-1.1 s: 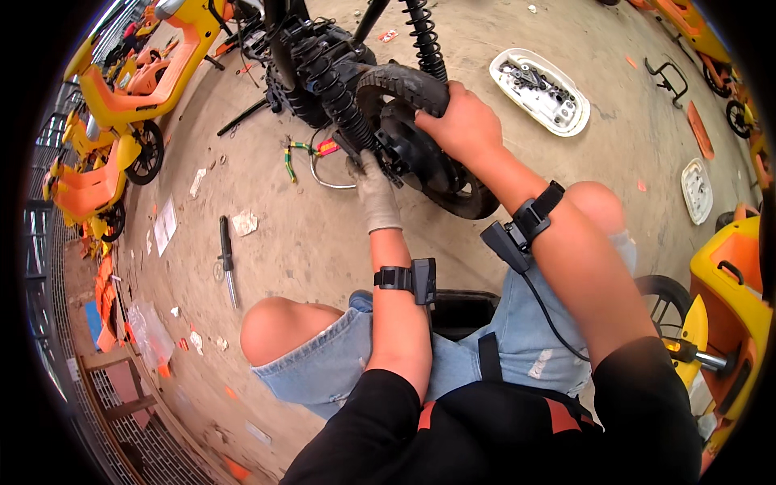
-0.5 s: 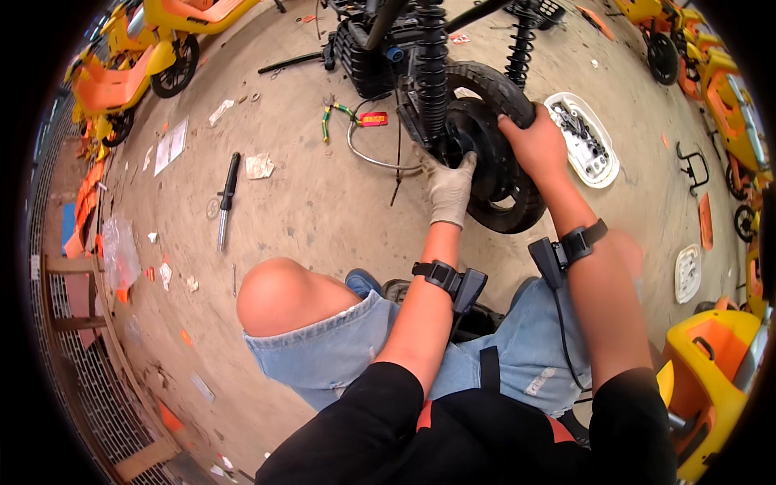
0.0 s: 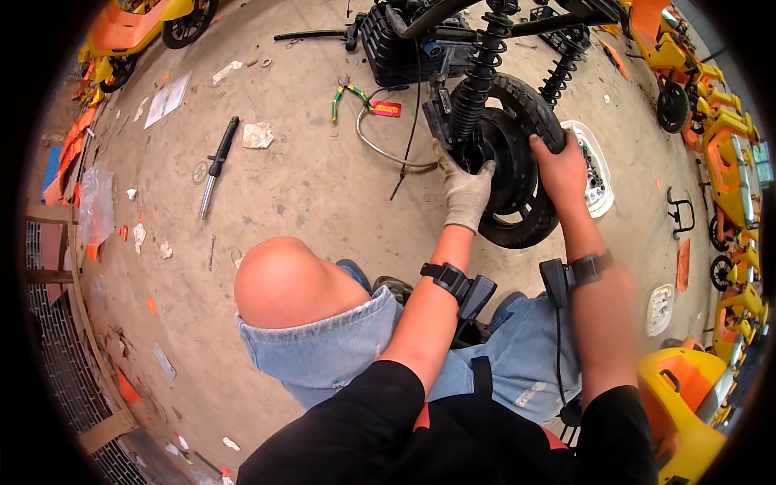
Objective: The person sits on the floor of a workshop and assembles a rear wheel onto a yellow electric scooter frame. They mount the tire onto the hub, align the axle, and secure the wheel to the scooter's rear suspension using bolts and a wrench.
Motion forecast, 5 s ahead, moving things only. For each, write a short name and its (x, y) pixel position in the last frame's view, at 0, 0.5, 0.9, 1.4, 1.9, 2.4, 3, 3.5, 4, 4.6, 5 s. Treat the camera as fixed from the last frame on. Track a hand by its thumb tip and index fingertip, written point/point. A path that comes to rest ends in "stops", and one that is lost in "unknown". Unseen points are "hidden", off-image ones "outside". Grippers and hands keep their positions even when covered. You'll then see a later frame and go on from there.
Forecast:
left hand: (490, 164)/(428, 143) (487, 165)/(427, 142) (479, 165)/(429, 135) (543, 162)/(536, 142) (407, 121)/(386, 109) (390, 101)/(366, 97) (401, 93)/(378, 95) (379, 141)/(366, 128) (340, 164)/(333, 167) (350, 136)/(353, 141) (345, 136)/(351, 140)
right hand: (534, 138)/(557, 135) (531, 138)/(553, 136) (541, 122)/(549, 125) (569, 115)/(558, 124) (567, 119)/(578, 122) (557, 123)/(572, 120) (429, 177)/(437, 170) (423, 263)/(423, 268) (403, 247)/(398, 254) (456, 251)/(448, 255) (456, 243)/(448, 247)

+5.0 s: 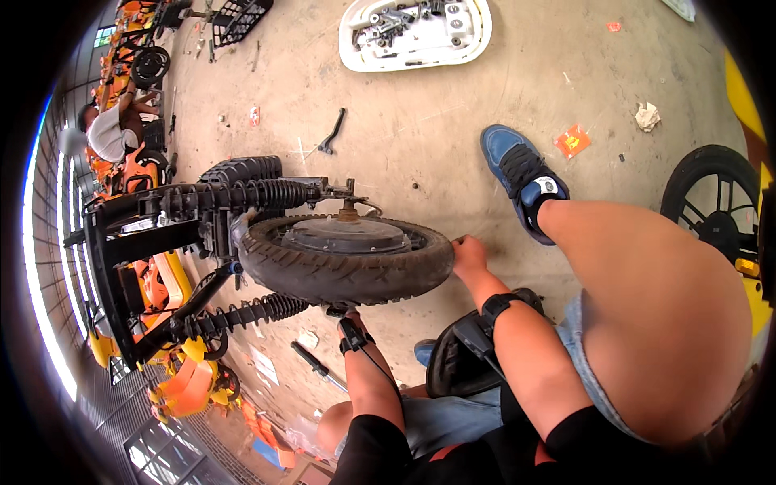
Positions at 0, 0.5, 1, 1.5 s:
curved silver cable: hidden (318, 322) (364, 286) (365, 254)
left hand: (326, 290)/(331, 281) (341, 294)/(347, 292) (353, 255)/(355, 244) (376, 229)/(379, 227)
right hand: (451, 245)/(454, 249) (475, 217)/(471, 223) outside unknown

